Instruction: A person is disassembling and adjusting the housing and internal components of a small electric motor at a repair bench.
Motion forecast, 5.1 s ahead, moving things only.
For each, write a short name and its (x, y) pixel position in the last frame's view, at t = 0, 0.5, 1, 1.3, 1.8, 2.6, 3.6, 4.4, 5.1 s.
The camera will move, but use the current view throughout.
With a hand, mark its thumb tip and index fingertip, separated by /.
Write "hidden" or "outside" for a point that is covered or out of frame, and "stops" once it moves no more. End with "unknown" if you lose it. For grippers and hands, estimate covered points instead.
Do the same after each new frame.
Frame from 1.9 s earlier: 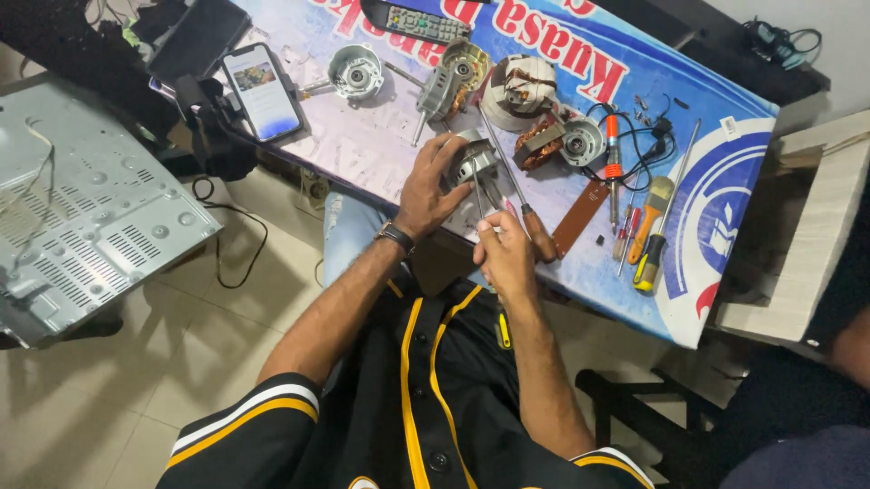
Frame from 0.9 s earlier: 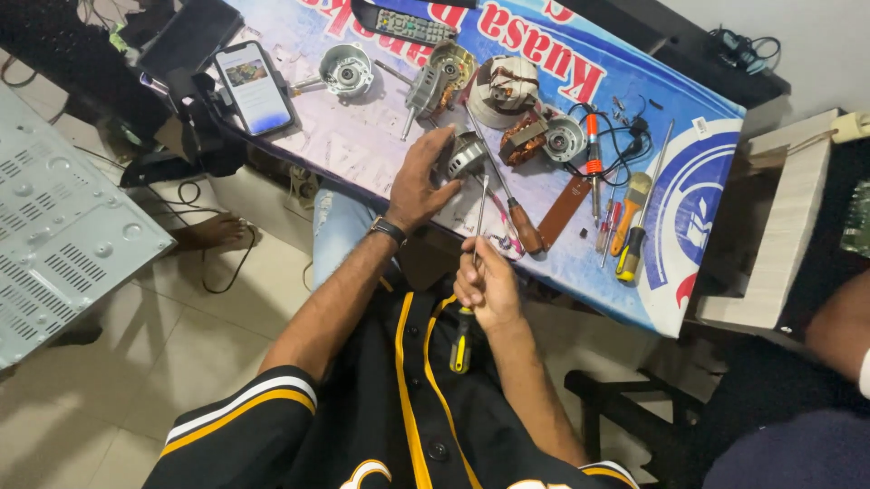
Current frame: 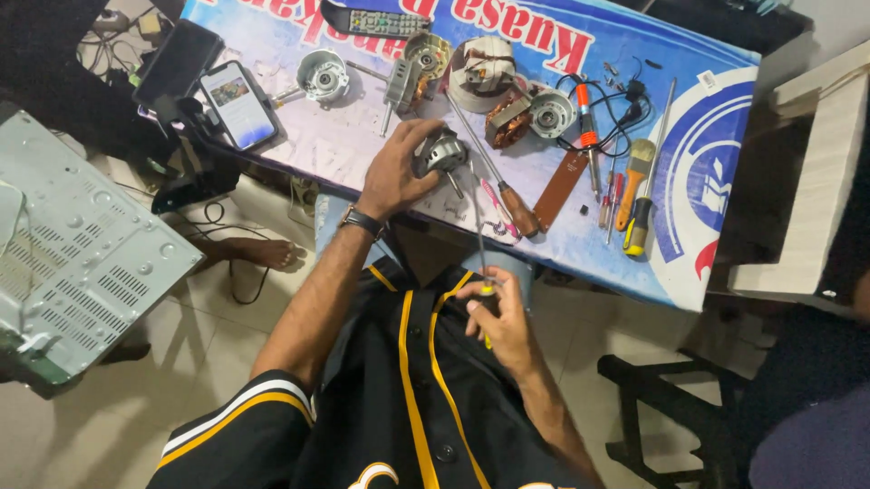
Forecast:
screwdriver with black and yellow handle: (484, 276) (508, 245) (488, 235) (484, 228) (494, 230) (503, 233) (493, 242) (493, 242) (471, 254)
right hand: (472, 304)/(485, 267) (504, 273)/(508, 240) (496, 269)/(496, 241) (495, 261)/(493, 233) (508, 260)/(503, 232) (525, 247)/(510, 241) (493, 270)/(503, 256) (501, 256)/(488, 251) (462, 263)/(462, 258)

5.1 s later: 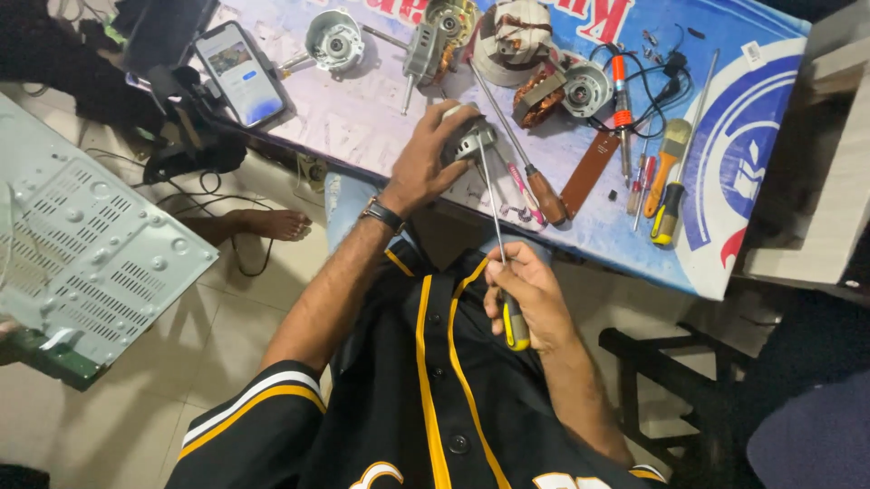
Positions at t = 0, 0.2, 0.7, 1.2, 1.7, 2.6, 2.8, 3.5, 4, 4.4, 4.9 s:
screwdriver with black and yellow handle: (502, 254) (509, 245) (507, 242) (497, 245) (572, 209) (605, 189) stops
silver motor end cover: (334, 41) (334, 41) (334, 41) (334, 41) (334, 41) (334, 41) (334, 41) (334, 41) (334, 41) (336, 49) (347, 70)
left hand: (472, 164)/(477, 111) (469, 163)/(476, 107) (466, 161)/(477, 105) (467, 162)/(475, 106) (464, 169)/(474, 104) (487, 156)/(478, 88) (489, 157)/(468, 91) (482, 162)/(458, 102) (411, 146)/(410, 134) (348, 91)/(337, 74) (348, 97)/(340, 92)
right hand: (492, 264)/(490, 256) (497, 259)/(494, 244) (502, 249)/(488, 231) (503, 243)/(473, 221) (552, 246)/(568, 222) (598, 216)/(608, 197) stops

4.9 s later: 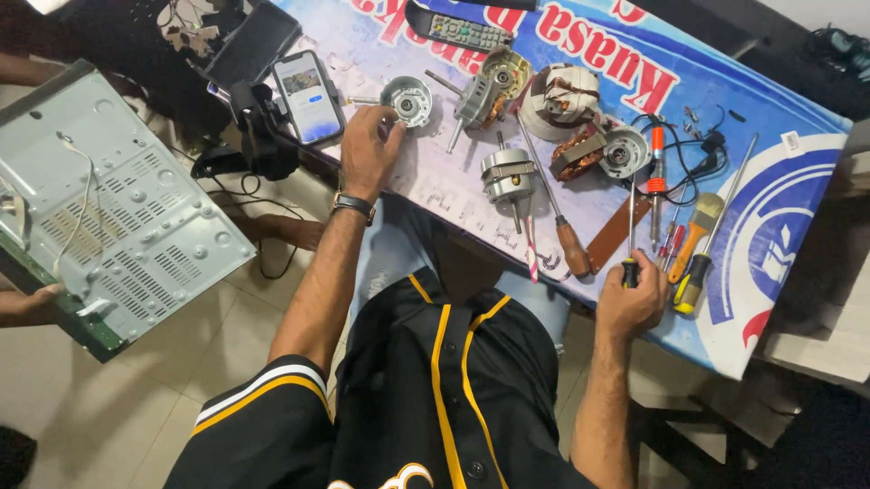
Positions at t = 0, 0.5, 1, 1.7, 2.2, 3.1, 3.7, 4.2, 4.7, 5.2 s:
silver motor end cover: (405, 102) (407, 135) (404, 139) (407, 135) (412, 133) (420, 135) stops
left hand: (402, 126)/(395, 120) (385, 130)/(385, 110) (386, 127)/(396, 116) (391, 129)/(398, 129) (398, 120)/(401, 126) (405, 126)/(406, 132) (400, 109)/(390, 111) (402, 138)/(395, 119) (404, 121)/(396, 137) (413, 114)/(411, 116)

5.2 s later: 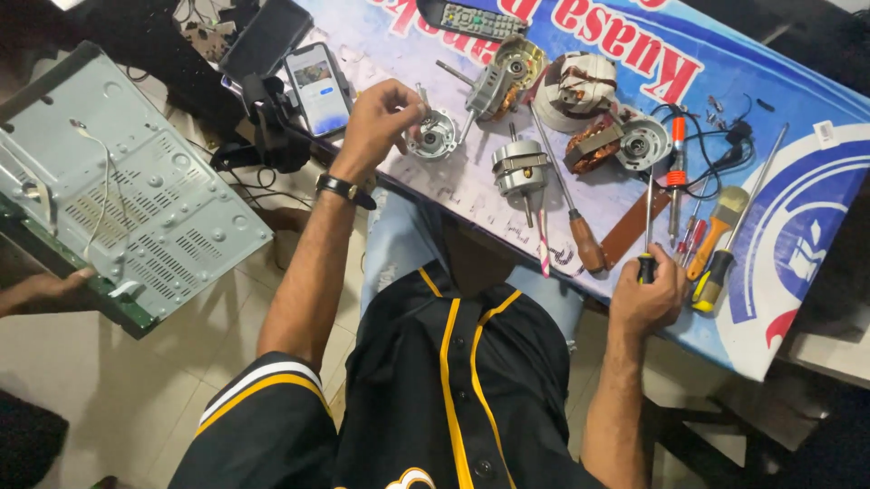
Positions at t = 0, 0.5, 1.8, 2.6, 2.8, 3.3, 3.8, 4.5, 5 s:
small metal screw: hidden (413, 112) hidden (513, 265) (514, 264) (514, 261) (510, 270) (505, 279) (497, 281)
left hand: (421, 106)/(419, 107) (409, 106)/(412, 91) (443, 117)/(439, 130) (512, 263)/(510, 263) (511, 258)/(511, 257) (467, 204)/(514, 220) (526, 238)/(529, 239) (523, 183)/(518, 131) (497, 160)/(507, 137)
right hand: (639, 265)/(649, 248) (637, 262)/(647, 247) (636, 257)/(648, 246) (512, 268)/(516, 253) (519, 267)/(521, 259) (511, 263)/(519, 249) (507, 270)/(511, 268) (508, 286)/(509, 288) (502, 287)/(506, 284)

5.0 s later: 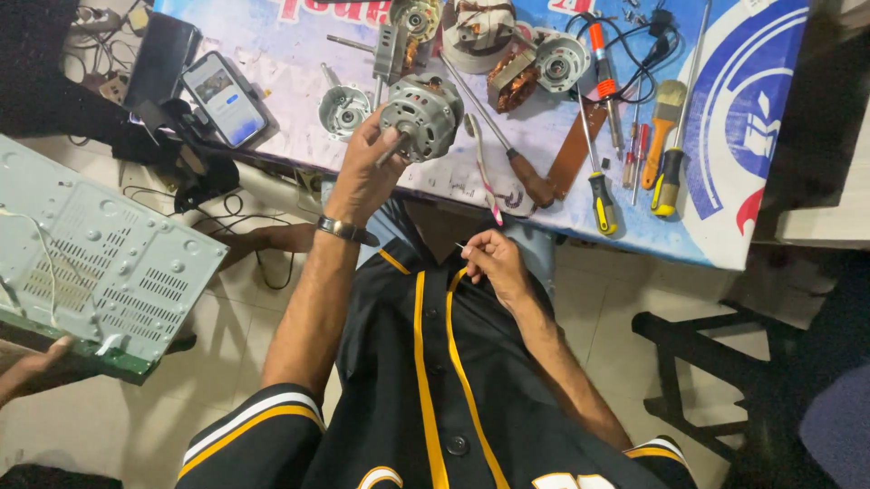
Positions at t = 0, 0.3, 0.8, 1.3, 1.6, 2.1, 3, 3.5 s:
small silver electric motor: (420, 118) (415, 129) (401, 130) (397, 126) (409, 137) (433, 144) (447, 142) (442, 142)
small metal screw: (459, 244) (458, 245) (458, 245) (459, 246) (460, 245) (474, 243) (456, 151) (456, 146)
left hand: (397, 123)/(407, 97) (391, 136)/(399, 104) (377, 125)/(390, 117) (359, 122)/(390, 117) (401, 134)/(388, 103) (453, 163)/(428, 107) (469, 165)/(453, 105) (467, 160)/(452, 112)
right hand: (465, 249)/(470, 246) (465, 252)/(469, 247) (463, 251)/(468, 246) (463, 251)/(469, 245) (462, 253)/(467, 246) (478, 247)/(482, 242) (456, 151)/(457, 145) (455, 148)/(462, 146)

